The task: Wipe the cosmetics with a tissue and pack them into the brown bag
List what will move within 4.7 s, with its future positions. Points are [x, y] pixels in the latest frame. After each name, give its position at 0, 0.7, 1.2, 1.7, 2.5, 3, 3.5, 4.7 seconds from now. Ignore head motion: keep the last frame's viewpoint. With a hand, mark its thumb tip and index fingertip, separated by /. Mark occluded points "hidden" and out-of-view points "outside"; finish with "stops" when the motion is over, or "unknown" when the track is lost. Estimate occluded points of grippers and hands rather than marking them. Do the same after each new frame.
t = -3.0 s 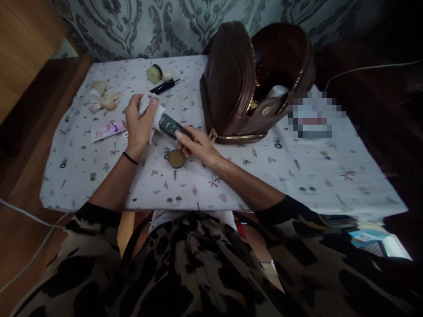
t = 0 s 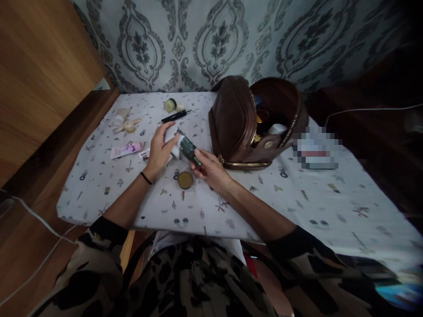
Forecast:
white tissue: [172, 139] [172, 143] [185, 154] [176, 155] [169, 155] [162, 141] [177, 154] [160, 146]
dark green tube: [187, 148] [185, 145] [183, 134] [183, 138] [194, 148] [183, 148] [184, 141] [181, 148]
left hand: [180, 134]/[177, 123] [175, 127]/[174, 132] [198, 145]/[195, 148] [190, 147]/[186, 154] [177, 167]/[178, 163] [169, 126]/[166, 130] [189, 146]/[188, 151] [160, 118]/[168, 124]
right hand: [193, 149]/[193, 155] [188, 158]/[189, 147] [188, 161]/[191, 140] [199, 149]/[197, 139] [203, 144]/[207, 144] [185, 162]/[192, 154] [186, 158]/[194, 153] [185, 163]/[190, 155]

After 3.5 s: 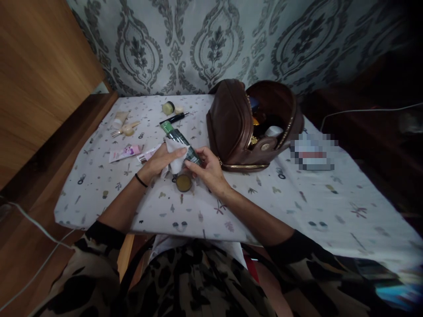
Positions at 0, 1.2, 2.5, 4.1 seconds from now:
white tissue: [174, 157] [158, 149] [176, 157] [176, 172]
dark green tube: [181, 144] [178, 151] [179, 142] [194, 161]
left hand: [187, 149]/[186, 153] [157, 121]/[166, 127] [189, 148]/[190, 146] [186, 144]/[191, 150]
right hand: [184, 161]/[192, 156] [183, 166]/[188, 158] [186, 160]/[187, 155] [187, 149]/[194, 140]

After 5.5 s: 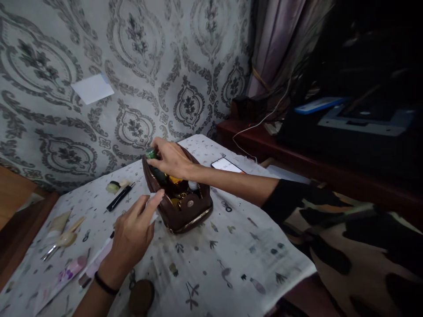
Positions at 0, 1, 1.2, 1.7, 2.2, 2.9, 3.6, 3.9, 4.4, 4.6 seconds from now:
white tissue: [153, 214] [156, 215] [155, 217] [154, 218] [153, 220] [153, 222] stops
dark green tube: [156, 167] [156, 168] [159, 167] [160, 170] [161, 176] hidden hidden hidden [159, 174] [157, 171]
left hand: [146, 215]/[162, 191] [146, 217]/[162, 191] [147, 218]/[163, 191] [145, 220]/[162, 190] [145, 224]/[162, 192] [142, 230]/[160, 196] [145, 226]/[162, 196] stops
right hand: [149, 160]/[150, 151] [159, 172]/[150, 166] [156, 173]/[153, 166] [161, 171]/[152, 167] [158, 165]/[154, 164] [173, 204]/[167, 200] [173, 201]/[168, 200] [172, 195]/[168, 195] [161, 179]/[163, 177] [159, 177]/[160, 174]

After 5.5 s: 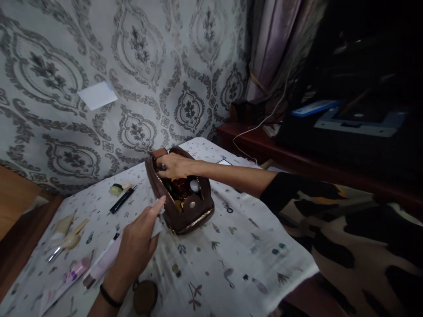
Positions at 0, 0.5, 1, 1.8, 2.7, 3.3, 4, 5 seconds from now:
white tissue: [158, 225] [133, 231] [133, 235] [134, 241] [105, 255] [110, 256] [115, 258] [104, 286]
black cosmetic pens: [122, 200] [122, 200] [125, 196] [141, 220] [135, 251] [144, 233] [144, 237] [137, 234]
pale pink tube with silver cap: [104, 262] [104, 262] [104, 262] [104, 262] [113, 252] [119, 246] [124, 249] [122, 256]
left hand: [148, 232]/[164, 197] [130, 237]/[141, 210] [120, 207]/[121, 200] [135, 241]/[139, 235] [101, 238]/[103, 232] [121, 253]/[117, 244] [126, 258]/[129, 243] [120, 271]/[127, 249]
right hand: [157, 175]/[158, 171] [156, 162]/[157, 167] [130, 248]/[140, 253] [132, 239]/[133, 237] [128, 268]/[126, 252] [147, 245]/[140, 231] [132, 254]/[131, 245] [136, 238]/[136, 242]

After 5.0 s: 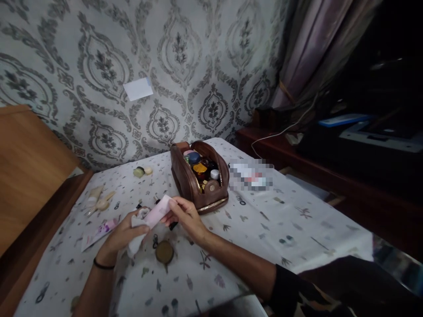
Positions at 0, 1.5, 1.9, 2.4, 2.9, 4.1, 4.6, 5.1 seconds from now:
white tissue: [136, 236] [131, 215] [156, 221] [152, 218] [148, 215] [144, 226] [131, 204] [154, 225]
pale pink tube with silver cap: [157, 213] [153, 221] [165, 221] [158, 219] [166, 215] [165, 211] [149, 214] [142, 206]
left hand: [150, 227]/[152, 216] [134, 199]/[140, 206] [159, 213]/[162, 213] [151, 208]/[146, 225] [152, 208]/[150, 209] [140, 196]/[148, 201] [121, 186]/[139, 192] [157, 204]/[154, 203]
right hand: [170, 201]/[165, 208] [160, 224]/[153, 213] [159, 220]/[156, 223] [158, 220]/[157, 211] [161, 218]/[164, 202] [180, 207]/[179, 203] [159, 220]/[159, 215] [159, 217]/[158, 216]

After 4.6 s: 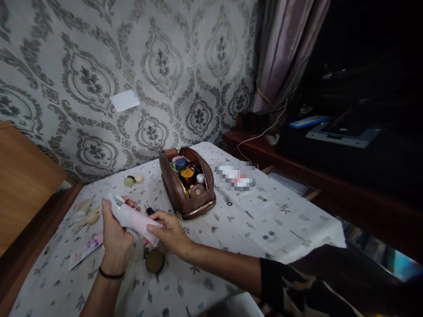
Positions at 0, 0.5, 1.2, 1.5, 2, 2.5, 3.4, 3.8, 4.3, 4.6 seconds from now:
white tissue: [119, 214] [142, 233] [149, 225] [146, 222] [144, 227] [137, 226] [126, 221] stops
pale pink tube with silver cap: [140, 223] [131, 216] [156, 218] [155, 216] [154, 214] [154, 208] [145, 227] [143, 230] [146, 237] [148, 239]
left hand: [108, 197]/[127, 202] [145, 212]/[143, 211] [155, 220]/[152, 216] [151, 220]/[149, 212] [147, 222]/[149, 227] [142, 216]/[145, 229] [134, 212]/[141, 213] [124, 210]/[131, 209] stops
right hand: [146, 228]/[148, 223] [147, 225]/[146, 224] [149, 220]/[150, 216] [153, 215]/[154, 209] [152, 215]/[155, 206] [148, 218]/[153, 209] [144, 238]/[141, 219] [145, 228]/[146, 241] [138, 245]/[148, 241] [139, 242]/[149, 241]

